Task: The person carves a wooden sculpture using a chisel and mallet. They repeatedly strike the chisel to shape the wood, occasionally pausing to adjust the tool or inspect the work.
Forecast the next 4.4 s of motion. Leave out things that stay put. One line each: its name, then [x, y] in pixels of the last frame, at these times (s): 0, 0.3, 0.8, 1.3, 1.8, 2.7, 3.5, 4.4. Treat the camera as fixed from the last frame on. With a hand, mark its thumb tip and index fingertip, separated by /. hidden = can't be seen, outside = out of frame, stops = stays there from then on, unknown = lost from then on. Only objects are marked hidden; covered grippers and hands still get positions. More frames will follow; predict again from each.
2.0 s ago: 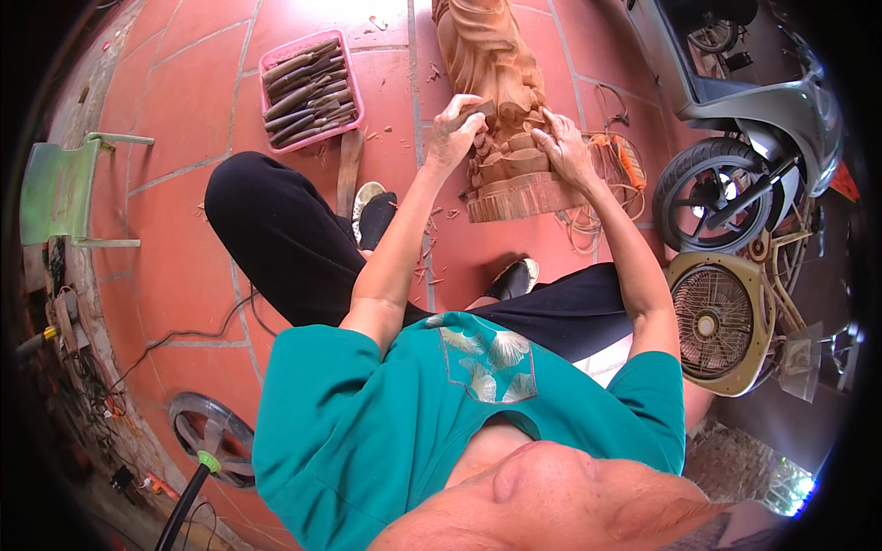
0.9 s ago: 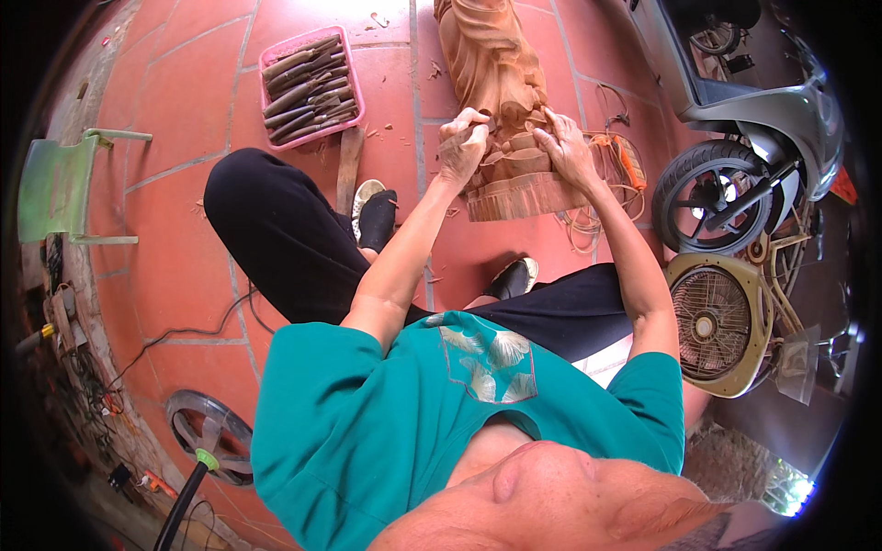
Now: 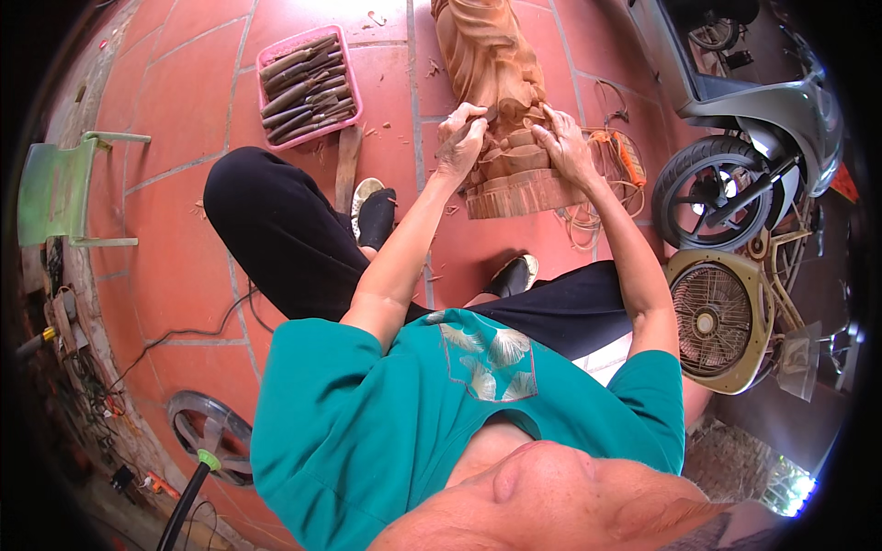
flat steel chisel with pointed tang: [470, 121] [466, 112] [450, 100] [466, 70] [468, 68] [443, 81] [467, 75] [441, 78]
left hand: [478, 117]/[481, 112] [479, 110]/[482, 105] [473, 90]/[475, 86] [490, 65]/[490, 61] [496, 75]/[494, 63] [473, 86]/[473, 80] [491, 76]/[488, 67] [451, 67]/[464, 70]
right hand: [535, 131]/[545, 106] [535, 130]/[545, 106] [533, 131]/[545, 106] [530, 131]/[542, 106] [527, 131]/[540, 106] [523, 131]/[538, 106] [517, 126]/[533, 102] [517, 126]/[531, 103]

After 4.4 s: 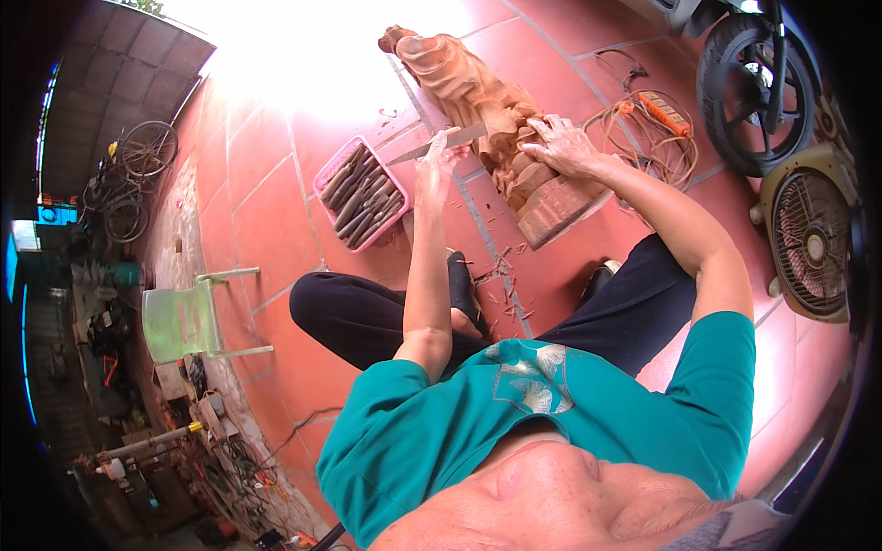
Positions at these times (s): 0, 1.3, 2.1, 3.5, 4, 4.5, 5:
flat steel chisel with pointed tang: [438, 146] [460, 145] [465, 151] [469, 144] [420, 138] [444, 128] [455, 141]
left hand: [439, 134]/[453, 128] [450, 134]/[470, 129] [463, 139]/[478, 135] [453, 128]/[476, 147] [444, 129]/[446, 130] [471, 116]/[468, 114] [479, 132]/[477, 132]
right hand: [524, 148]/[531, 119] [509, 130]/[505, 136] [516, 140]/[515, 148] [524, 147]/[525, 154] [540, 134]/[536, 133] [543, 145]/[543, 130] [543, 145]/[544, 129]

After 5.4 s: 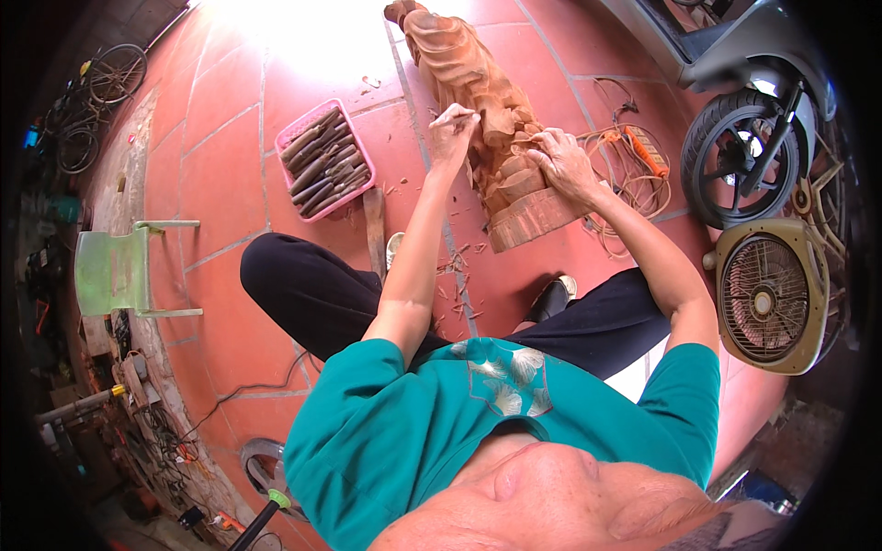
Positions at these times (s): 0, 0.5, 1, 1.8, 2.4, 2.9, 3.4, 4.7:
flat steel chisel with pointed tang: [453, 120] [458, 119] [447, 114] [438, 106] [454, 103] [452, 107] [451, 103] [439, 116]

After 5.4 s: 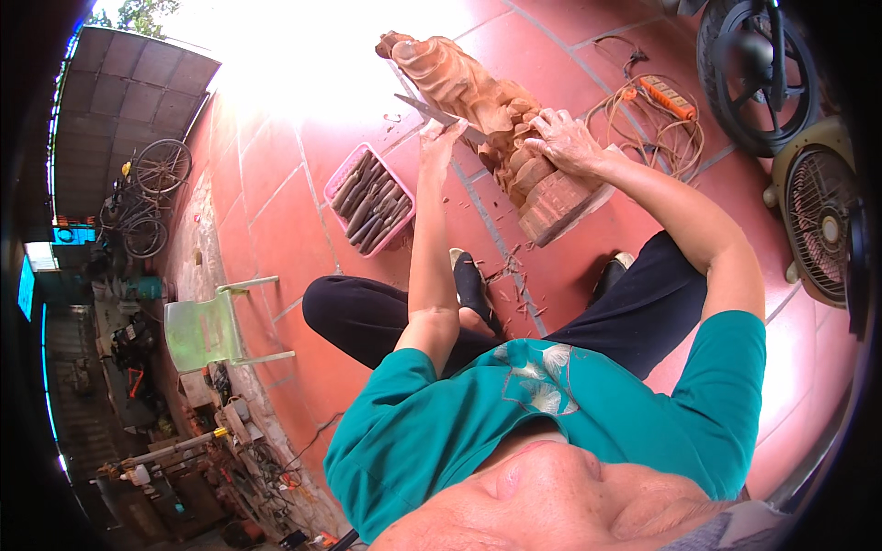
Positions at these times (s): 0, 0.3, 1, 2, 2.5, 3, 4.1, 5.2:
flat steel chisel with pointed tang: [440, 117] [432, 127] [454, 132] [464, 135] [420, 133] [423, 126] [429, 111] [440, 109]
left hand: [463, 124]/[462, 125] [446, 120]/[448, 122] [457, 123]/[465, 124] [482, 126]/[485, 123] [441, 120]/[444, 122] [446, 114]/[447, 113] [462, 105]/[461, 104] [466, 111]/[463, 111]
right hand: [530, 144]/[526, 125] [531, 144]/[526, 132] [504, 126]/[514, 130] [508, 135]/[519, 142] [532, 117]/[539, 120] [534, 159]/[536, 119] [533, 164]/[533, 120] [540, 162]/[538, 118]

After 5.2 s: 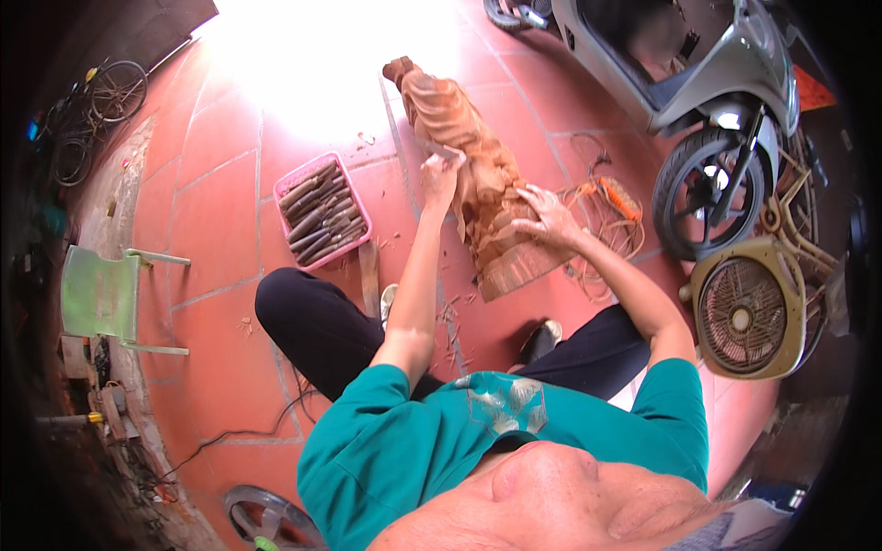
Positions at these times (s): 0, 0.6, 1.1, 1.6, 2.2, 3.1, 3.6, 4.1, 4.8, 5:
carved wooden statue: [478, 174] [482, 182] [486, 185] [488, 187] [489, 185] [487, 185] [491, 184] stops
flat steel chisel with pointed tang: [440, 149] [447, 148] [462, 139] [478, 123] [476, 136] [502, 150] [512, 145] [491, 121] [285, 174] [295, 206]
left hand: [464, 160]/[459, 159] [466, 156]/[464, 153] [482, 154]/[469, 151] [483, 150]/[464, 150] [483, 152]/[465, 149] [498, 159]/[483, 155] [502, 160]/[487, 157] [489, 144]/[485, 144] [300, 185]/[298, 185] [311, 209]/[310, 212]
right hand: [514, 227]/[520, 188] [506, 228]/[514, 190] [501, 228]/[510, 192] [495, 226]/[506, 190] [498, 226]/[509, 191] [504, 217]/[515, 190] [508, 215]/[517, 192] [536, 195]/[539, 194] stops

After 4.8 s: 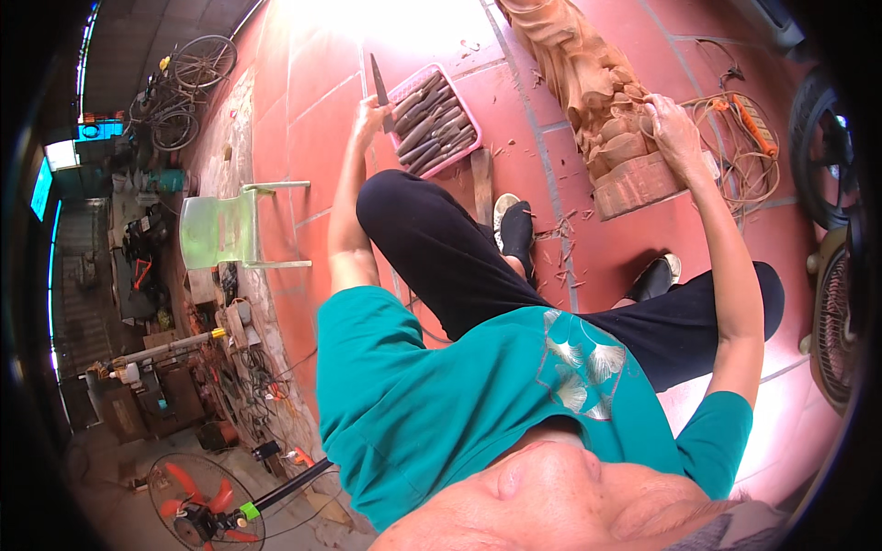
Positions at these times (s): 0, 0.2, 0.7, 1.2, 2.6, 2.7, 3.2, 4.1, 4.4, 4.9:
flat steel chisel with pointed tang: [382, 94] [400, 121] [414, 124] hidden hidden hidden hidden hidden hidden hidden
gouge with dark round handle: hidden hidden hidden [436, 149] [545, 79] [560, 81] [648, 47] [514, 177] [500, 175] [429, 143]
left hand: [399, 101]/[399, 101] [416, 121]/[417, 124] [414, 131]/[416, 130] [435, 146]/[427, 140] [518, 81]/[536, 66] [535, 80]/[553, 67] [479, 29]/[486, 27] [494, 191]/[502, 171] [479, 191]/[489, 185] [418, 149]/[416, 145]
right hand: [653, 107]/[654, 100] [656, 108]/[656, 100] [659, 109]/[657, 103] [664, 113]/[663, 106] [604, 64]/[603, 38] [602, 71]/[601, 40] [645, 53]/[635, 39] [526, 172]/[521, 165] [529, 179]/[518, 169] [585, 119]/[573, 101]

